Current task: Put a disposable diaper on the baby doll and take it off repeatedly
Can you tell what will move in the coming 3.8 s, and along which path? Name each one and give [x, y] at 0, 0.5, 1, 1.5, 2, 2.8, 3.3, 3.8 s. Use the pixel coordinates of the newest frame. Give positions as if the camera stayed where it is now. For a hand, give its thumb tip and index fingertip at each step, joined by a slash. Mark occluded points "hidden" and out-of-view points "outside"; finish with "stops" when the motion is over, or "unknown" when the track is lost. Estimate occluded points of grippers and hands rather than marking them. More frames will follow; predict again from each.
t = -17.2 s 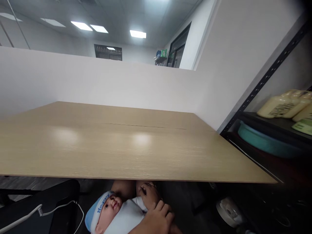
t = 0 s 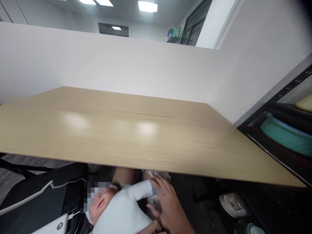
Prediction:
baby doll in white outfit: [124, 220] [125, 218] [143, 214] [150, 157] [149, 154] [146, 119] [146, 111] [146, 111]
left hand: [140, 213]/[158, 219] [118, 233]/[130, 202] unknown
right hand: [151, 200]/[150, 178] [142, 200]/[137, 196] [177, 184]/[170, 168] [172, 145]/[173, 142] [174, 146]/[174, 139] [165, 118]/[164, 113] [162, 111]/[162, 108] [163, 113]/[163, 108]

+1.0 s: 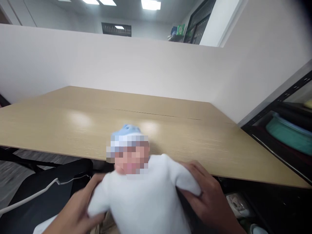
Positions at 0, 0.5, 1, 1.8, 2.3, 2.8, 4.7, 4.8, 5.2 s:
baby doll in white outfit: [146, 208] [152, 155] [151, 152] [149, 118] [148, 110] stops
white disposable diaper: [158, 187] [158, 187] hidden hidden hidden hidden hidden [147, 159] [146, 156]
right hand: [180, 180]/[172, 165] [174, 144]/[175, 140] [176, 144]/[176, 138] [167, 117]/[167, 113] [164, 111]/[164, 107] [166, 112]/[166, 108] unknown

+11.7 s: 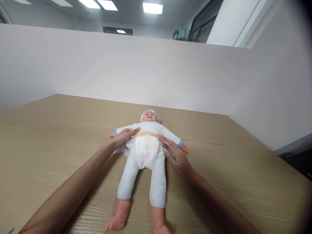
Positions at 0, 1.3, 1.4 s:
left hand: [143, 128]/[140, 138] [166, 152]/[164, 138] [166, 152]/[165, 136]
right hand: [165, 150]/[160, 138] [170, 142]/[174, 150] [166, 140]/[170, 147]

